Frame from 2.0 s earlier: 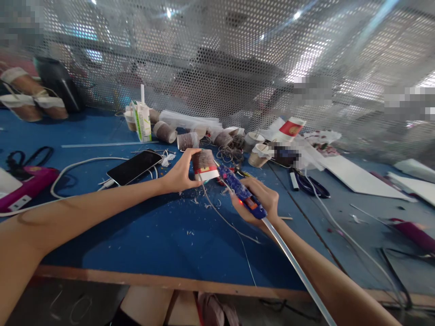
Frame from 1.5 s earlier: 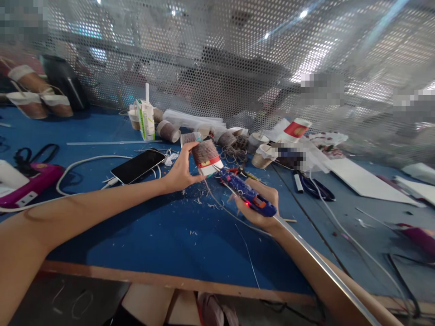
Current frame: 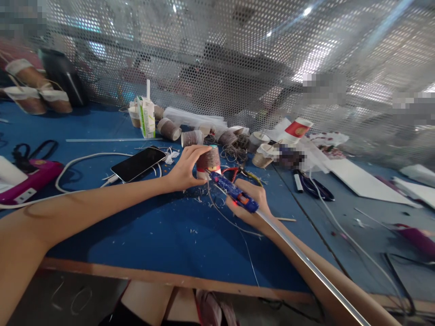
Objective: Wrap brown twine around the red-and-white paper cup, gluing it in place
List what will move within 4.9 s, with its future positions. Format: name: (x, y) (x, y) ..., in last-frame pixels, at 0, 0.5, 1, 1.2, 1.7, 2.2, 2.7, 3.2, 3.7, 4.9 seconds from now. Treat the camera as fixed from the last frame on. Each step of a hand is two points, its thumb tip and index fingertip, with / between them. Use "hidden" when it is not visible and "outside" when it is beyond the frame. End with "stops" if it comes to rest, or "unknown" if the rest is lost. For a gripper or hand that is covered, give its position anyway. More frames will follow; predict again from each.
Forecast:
blue hot glue gun with long glue stick: (234, 192) (235, 192) (238, 191) (240, 190) (244, 188) (244, 188) (235, 193) (236, 192) (229, 192) (248, 175)
left hand: (205, 176)/(211, 149) (205, 176)/(211, 148) (205, 175)/(210, 147) (205, 174)/(209, 146) (204, 173)/(207, 144) (205, 175)/(207, 145) (205, 176)/(209, 148) (206, 174)/(209, 146) (205, 174)/(209, 147) (208, 173)/(199, 137)
right hand: (230, 193)/(238, 200) (231, 194)/(241, 201) (234, 193)/(246, 200) (235, 192)/(246, 199) (239, 190)/(249, 197) (240, 190)/(248, 197) (232, 195)/(243, 202) (233, 194)/(245, 202) (227, 195)/(235, 201) (246, 183)/(253, 182)

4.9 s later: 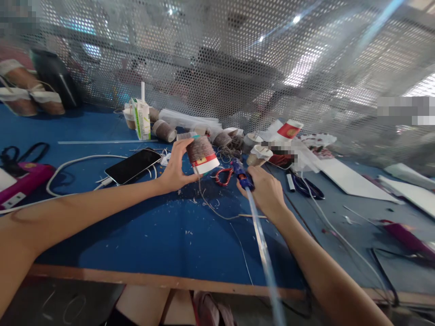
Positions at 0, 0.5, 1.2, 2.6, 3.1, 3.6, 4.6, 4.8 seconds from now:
twine-wrapped red-and-white paper cup: (203, 155) (204, 157) (204, 160) (204, 171) (203, 171) (205, 172) (208, 171) (208, 171)
blue hot glue gun with long glue stick: (242, 176) (233, 180) stops
left hand: (203, 174)/(193, 139) (202, 177)/(193, 140) (202, 176)/(197, 142) (205, 189)/(209, 157) (202, 187)/(208, 155) (205, 189)/(210, 157) (207, 187)/(212, 154) (206, 185)/(211, 153)
right hand: (240, 183)/(247, 182) (237, 191)/(242, 181) (251, 174)/(259, 184) (221, 208)/(222, 201) (246, 183)/(243, 194) (230, 187)/(226, 199) (246, 175)/(239, 193) (250, 170)/(247, 187)

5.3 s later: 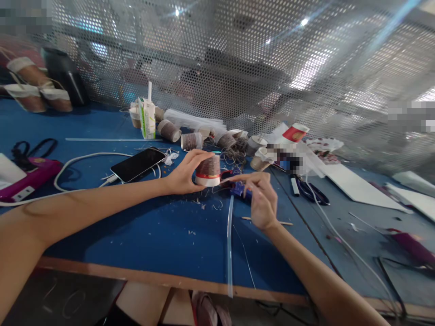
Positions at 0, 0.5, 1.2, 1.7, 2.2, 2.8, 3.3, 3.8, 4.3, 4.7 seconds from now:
twine-wrapped red-and-white paper cup: (208, 170) (212, 170) (220, 180) (217, 178) (197, 143) (211, 160) stops
blue hot glue gun with long glue stick: (238, 185) (238, 185) (238, 185) (238, 185) (238, 185) (246, 178) (259, 182) (241, 190) (238, 190) (243, 188)
left hand: (206, 183)/(215, 155) (208, 186)/(215, 151) (205, 202)/(214, 157) (209, 187)/(221, 161) (197, 160)/(184, 135) (209, 173)/(204, 143) (206, 173)/(207, 145) (204, 175)/(211, 149) (205, 175)/(211, 148) (202, 172)/(208, 147)
right hand: (244, 188)/(239, 197) (247, 184)/(242, 189) (222, 196)/(244, 175) (219, 198)/(241, 176) (239, 190)/(248, 174) (246, 185)/(244, 179) (241, 187)/(242, 190) (234, 192)/(242, 200) (236, 193)/(245, 200) (239, 192)/(248, 198)

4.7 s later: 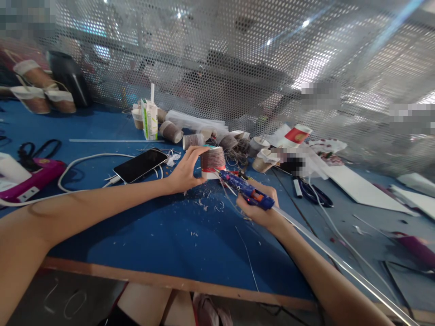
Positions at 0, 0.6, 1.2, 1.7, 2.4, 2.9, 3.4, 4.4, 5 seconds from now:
twine-wrapped red-and-white paper cup: (213, 163) (212, 160) (213, 160) (212, 155) (217, 170) (205, 157) (211, 169) (216, 168) (218, 167)
blue hot glue gun with long glue stick: (247, 190) (254, 185) (253, 179) (240, 185) stops
left hand: (204, 173)/(210, 149) (204, 169)/(204, 146) (207, 172)/(203, 145) (209, 174)/(199, 141) (208, 185)/(211, 152) (197, 169)/(198, 142) (209, 186)/(212, 153) (208, 186)/(212, 150) (209, 188)/(209, 152)
right hand: (241, 193)/(251, 200) (246, 189)/(255, 195) (247, 185)/(256, 191) (239, 190)/(246, 178) (248, 177)/(262, 185) (265, 173)/(258, 181) unknown

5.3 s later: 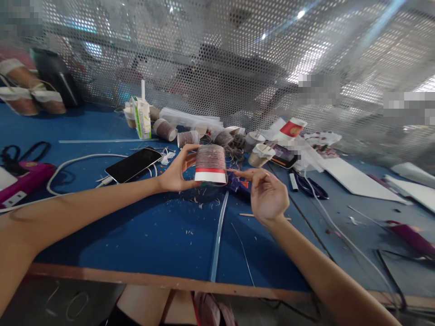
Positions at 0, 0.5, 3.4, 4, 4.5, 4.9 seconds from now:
twine-wrapped red-and-white paper cup: (211, 164) (210, 165) (212, 166) (215, 175) (214, 175) (211, 178)
left hand: (203, 186)/(201, 150) (202, 187)/(201, 151) (205, 186)/(207, 145) (204, 191)/(209, 152) (206, 197)/(208, 157) (206, 191)/(206, 149)

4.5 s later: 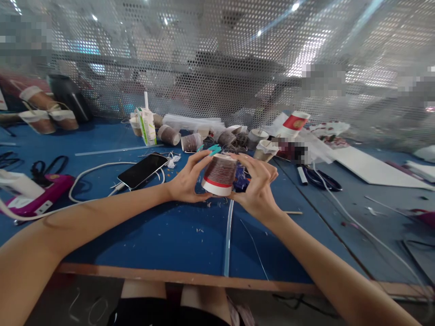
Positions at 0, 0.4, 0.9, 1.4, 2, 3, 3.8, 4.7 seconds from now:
twine-wrapped red-and-white paper cup: (220, 175) (217, 177) (221, 177) (206, 152) (213, 163) (211, 162) stops
blue hot glue gun with long glue stick: (240, 181) (240, 181) (240, 181) (243, 179) (257, 167) (242, 190) (249, 188) (247, 188)
left hand: (214, 196)/(212, 157) (213, 191)/(210, 150) (211, 189)/(218, 157) (207, 175)/(194, 143) (203, 174)/(206, 148) (202, 172)/(205, 149) (202, 171)/(202, 148) (201, 171)/(202, 147)
right hand: (219, 186)/(237, 156) (213, 197)/(232, 154) (216, 202)/(235, 152) (253, 193)/(251, 183) (250, 177)/(254, 172) (236, 191)/(240, 200) (245, 189)/(252, 199) (243, 191)/(252, 201)

